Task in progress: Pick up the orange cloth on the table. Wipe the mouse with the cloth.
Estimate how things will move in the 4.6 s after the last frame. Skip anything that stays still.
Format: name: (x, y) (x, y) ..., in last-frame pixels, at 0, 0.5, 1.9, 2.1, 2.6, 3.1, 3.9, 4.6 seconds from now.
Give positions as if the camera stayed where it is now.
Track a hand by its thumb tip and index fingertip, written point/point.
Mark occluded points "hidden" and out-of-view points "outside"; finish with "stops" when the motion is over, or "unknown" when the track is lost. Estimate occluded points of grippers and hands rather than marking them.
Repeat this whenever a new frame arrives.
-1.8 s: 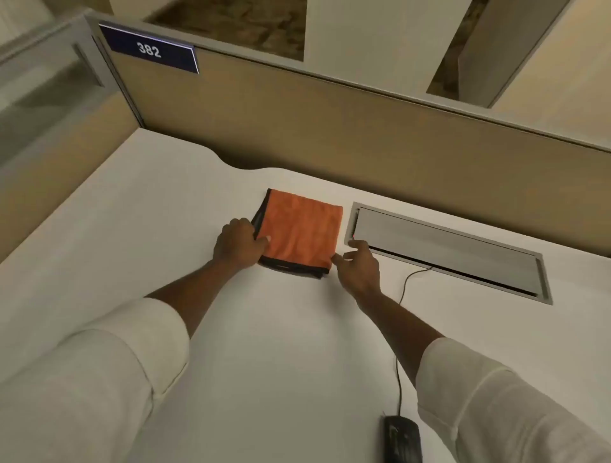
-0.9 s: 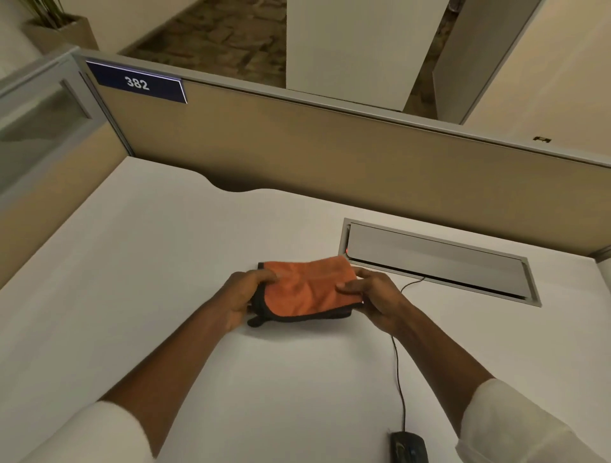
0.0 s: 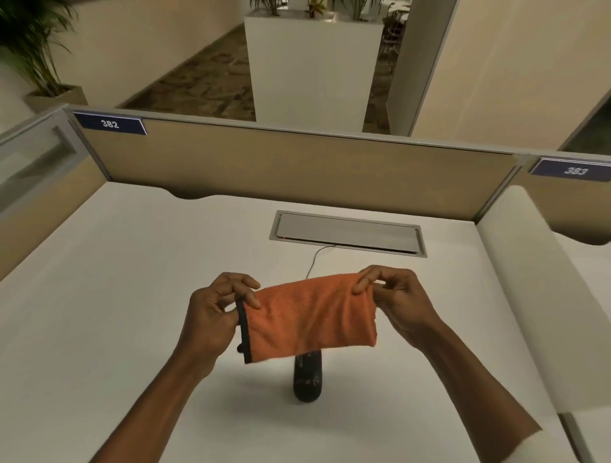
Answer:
orange cloth with black trim: (308, 316) (343, 396) (337, 394) (334, 388) (334, 392) (335, 380) (332, 388) (334, 390)
left hand: (247, 315)/(256, 310) (284, 416)/(302, 395) (310, 405)/(296, 336) (312, 400)/(298, 334) (313, 398)/(300, 333) stops
right hand: (362, 286)/(356, 292) (379, 367)/(379, 334) (325, 376)/(352, 322) (323, 369)/(341, 317) (321, 371)/(323, 339) (325, 350)/(321, 335) (323, 358)/(320, 341) (328, 359)/(324, 342)

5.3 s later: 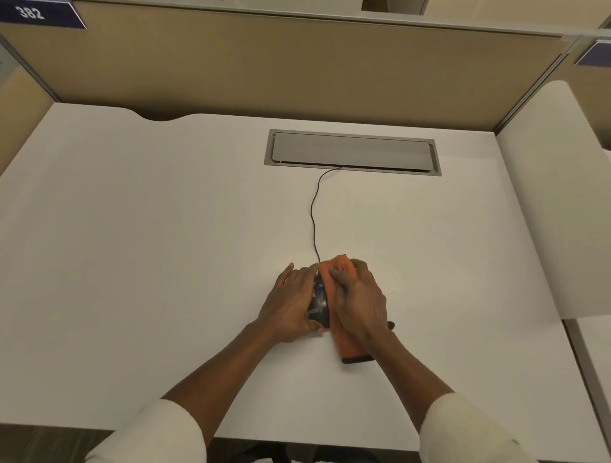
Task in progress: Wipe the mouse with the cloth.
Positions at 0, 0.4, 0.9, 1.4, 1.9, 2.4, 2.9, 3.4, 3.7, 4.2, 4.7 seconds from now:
orange cloth with black trim: (347, 309) (339, 341) (342, 330) (340, 305) (340, 332) (343, 335) (345, 309) (342, 339) (345, 310) (332, 366) (347, 306)
right hand: (336, 278)/(332, 266) (329, 319)/(327, 295) (330, 307)/(326, 285) (325, 274)/(323, 275) (328, 308)/(326, 290) (340, 307)/(338, 288) (334, 283)/(330, 268) (333, 313)/(328, 289) (335, 284)/(334, 266) (334, 340)/(342, 315) (335, 278)/(329, 269)

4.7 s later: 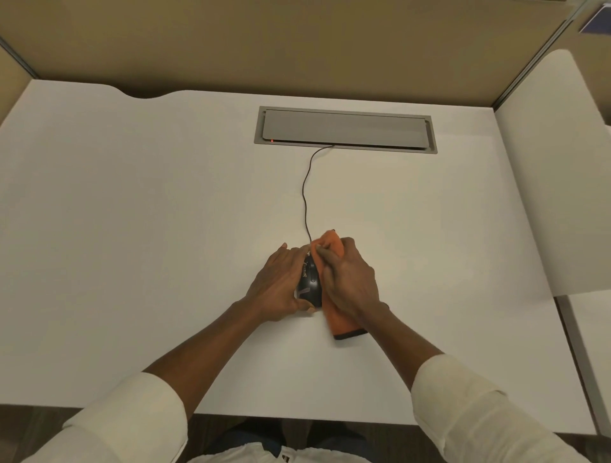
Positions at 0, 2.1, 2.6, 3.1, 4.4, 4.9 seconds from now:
orange cloth with black trim: (338, 285) (275, 350) (267, 326) (290, 285) (293, 300) (289, 301)
right hand: (325, 257)/(320, 249) (285, 320)/(281, 291) (304, 321)/(297, 310) (314, 287)/(319, 255) (314, 288)/(321, 256) (314, 292)/(318, 261)

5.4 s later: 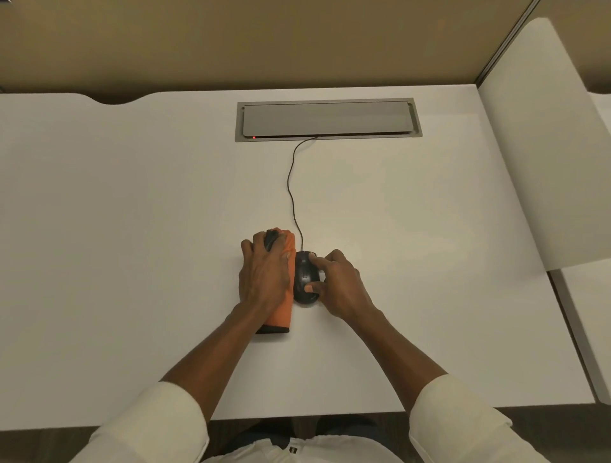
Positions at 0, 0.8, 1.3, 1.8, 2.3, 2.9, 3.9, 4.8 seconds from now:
orange cloth with black trim: (277, 282) (280, 277) (279, 277) (297, 305) (283, 274) (293, 297) (290, 290) (278, 310)
left hand: (289, 259)/(281, 234) (288, 245)/(283, 229) (289, 246)/(279, 227) (290, 272)/(281, 250) (289, 241)/(285, 228) (297, 268)/(290, 247) (296, 264)/(291, 243) (285, 268)/(275, 256)

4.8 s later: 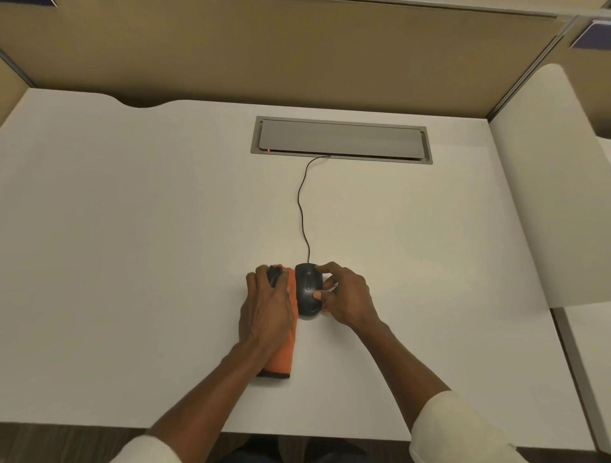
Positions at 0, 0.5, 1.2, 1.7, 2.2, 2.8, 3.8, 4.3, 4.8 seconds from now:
orange cloth with black trim: (279, 323) (277, 303) (277, 299) (290, 337) (294, 340) (286, 320) (351, 383) (329, 385) (329, 363)
left hand: (289, 280)/(280, 267) (291, 289)/(292, 258) (289, 284)/(289, 256) (291, 309)/(286, 282) (294, 307)/(288, 287) (289, 291)/(285, 267) (352, 350)/(318, 317) (328, 349)/(296, 316) (335, 343)/(305, 304)
right hand: (317, 294)/(317, 272) (316, 294)/(316, 271) (317, 295)/(317, 272) (317, 294)/(318, 271) (316, 294)/(318, 272) (317, 294)/(318, 273) (316, 294)/(320, 271) (319, 291)/(327, 270) (322, 376)/(335, 320)

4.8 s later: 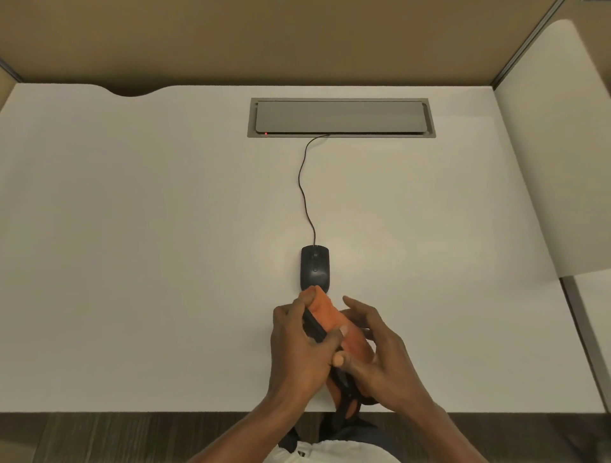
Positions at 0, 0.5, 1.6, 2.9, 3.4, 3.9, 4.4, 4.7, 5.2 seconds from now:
orange cloth with black trim: (338, 342) (361, 341) (354, 314) (335, 307) (349, 313) (340, 329) (302, 360) (325, 347) (354, 277)
left hand: (344, 322)/(311, 286) (324, 285)/(313, 264) (318, 294)/(311, 238) (318, 296)/(308, 236) (316, 297)/(310, 238) stops
right hand: (332, 354)/(343, 300) (351, 312)/(361, 291) (333, 292)/(333, 262) (324, 274)/(334, 254) (349, 288)/(345, 270) (345, 294)/(340, 280) (320, 323)/(320, 315) (339, 312)/(336, 306) (330, 247)/(325, 242)

